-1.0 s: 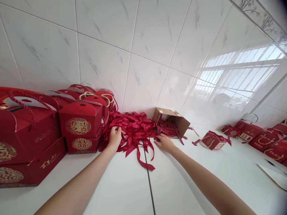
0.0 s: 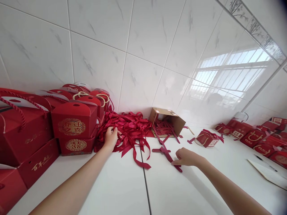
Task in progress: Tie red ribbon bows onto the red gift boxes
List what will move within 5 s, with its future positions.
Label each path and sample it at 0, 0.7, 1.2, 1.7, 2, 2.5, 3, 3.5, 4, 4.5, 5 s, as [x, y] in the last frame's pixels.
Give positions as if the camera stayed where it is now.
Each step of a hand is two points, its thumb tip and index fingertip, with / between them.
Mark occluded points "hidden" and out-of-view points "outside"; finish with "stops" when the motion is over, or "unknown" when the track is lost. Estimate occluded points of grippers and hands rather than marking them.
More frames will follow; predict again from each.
bunch of dark red handle strips: [166, 153] [165, 152] [173, 148] [168, 151] [168, 159] hidden hidden hidden hidden hidden hidden
right hand: [173, 163]/[181, 162] [173, 159]/[173, 160] [177, 149]/[178, 152] [165, 152]/[168, 152] [169, 161]/[172, 162] unknown

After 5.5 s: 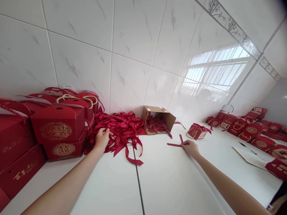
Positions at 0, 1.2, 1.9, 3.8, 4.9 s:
pair of dark red handle strips: [178, 143] [167, 131] hidden hidden hidden
red satin ribbon: hidden hidden hidden [125, 210] [138, 153]
left hand: [110, 127]/[110, 127] [109, 128]/[111, 128] [110, 128]/[111, 127] [78, 195]/outside [98, 159]/[96, 169]
right hand: [181, 143]/[182, 142] [165, 135]/[166, 134] [159, 132]/[159, 130] [161, 132]/[164, 128] [169, 142]/[171, 137]

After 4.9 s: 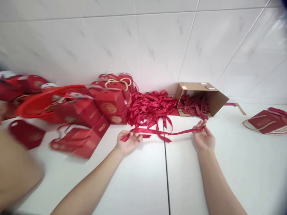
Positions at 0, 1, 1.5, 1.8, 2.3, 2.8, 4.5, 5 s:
red satin ribbon: [166, 133] outside outside outside outside outside outside outside
red gift box with cord handles: [78, 142] [137, 190] [154, 203] [154, 211] [156, 206] [157, 204] outside [152, 203]
left hand: [133, 131]/[132, 138] outside/[115, 206] outside outside outside outside unknown

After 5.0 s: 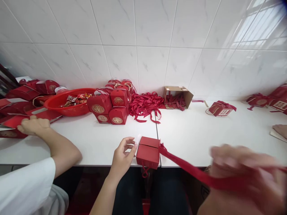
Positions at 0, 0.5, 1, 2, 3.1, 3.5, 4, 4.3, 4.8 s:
red satin ribbon: [156, 154] [148, 160] [148, 159] [148, 159] [160, 145] [156, 147] [156, 147] [152, 143] [155, 144]
left hand: [137, 144]/[135, 140] [134, 145]/[131, 141] [134, 146]/[131, 141] [137, 139]/[137, 147] [140, 141]/[137, 149] [135, 140]/[127, 149] [134, 146]/[133, 153] [136, 146]/[139, 144] [130, 140]/[132, 138]

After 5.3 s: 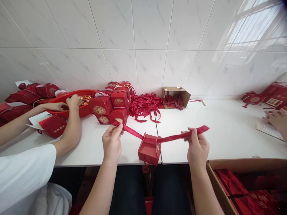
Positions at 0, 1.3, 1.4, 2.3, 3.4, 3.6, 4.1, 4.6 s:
red satin ribbon: [157, 140] [154, 141] [153, 141] [141, 130] [148, 144] [147, 143] [147, 146] [148, 148]
red gift box with cord handles: [150, 150] [147, 157] [146, 157] [144, 156] [149, 151] [150, 151] [149, 150] [148, 154]
left hand: [122, 125]/[120, 123] [138, 111]/[141, 110] [137, 111]/[140, 111] [144, 120]/[148, 131] [141, 143]/[140, 139] [144, 144]/[142, 140] [138, 148]/[136, 150] [146, 147]/[151, 147]
right hand: [192, 130]/[188, 128] [169, 113]/[167, 110] [170, 112]/[168, 110] [160, 126]/[150, 126] [167, 144]/[165, 136] [159, 144]/[158, 137] [164, 146]/[168, 152] [149, 148]/[150, 154]

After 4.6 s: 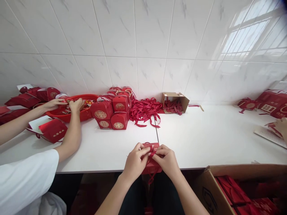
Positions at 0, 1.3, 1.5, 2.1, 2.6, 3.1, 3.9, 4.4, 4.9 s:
red satin ribbon: [152, 152] [151, 149] [150, 149] [152, 149] [152, 150] [194, 123] [238, 107] stops
red gift box with cord handles: [152, 159] [151, 159] [151, 157] [151, 158] [154, 158] [196, 128] [236, 111] stops
red satin ribbon: hidden hidden hidden hidden hidden [141, 124] [152, 136] hidden hidden
red gift box with gold emblem: [119, 122] [119, 122] [119, 122] [119, 122] [119, 122] [119, 122] [119, 122] [119, 122] [128, 127]
left hand: [148, 152]/[153, 152] [148, 152]/[152, 155] [141, 152]/[143, 153] [142, 152]/[140, 159] [141, 152]/[138, 157] [140, 132]/[141, 125] [152, 153]/[152, 155] [125, 130]/[122, 122] [128, 133]/[129, 125]
right hand: [151, 153]/[152, 159] [155, 155]/[153, 157] [160, 154]/[159, 156] [165, 151]/[166, 153] [168, 156]/[163, 152] [187, 135]/[194, 126] [154, 148]/[151, 152] unknown

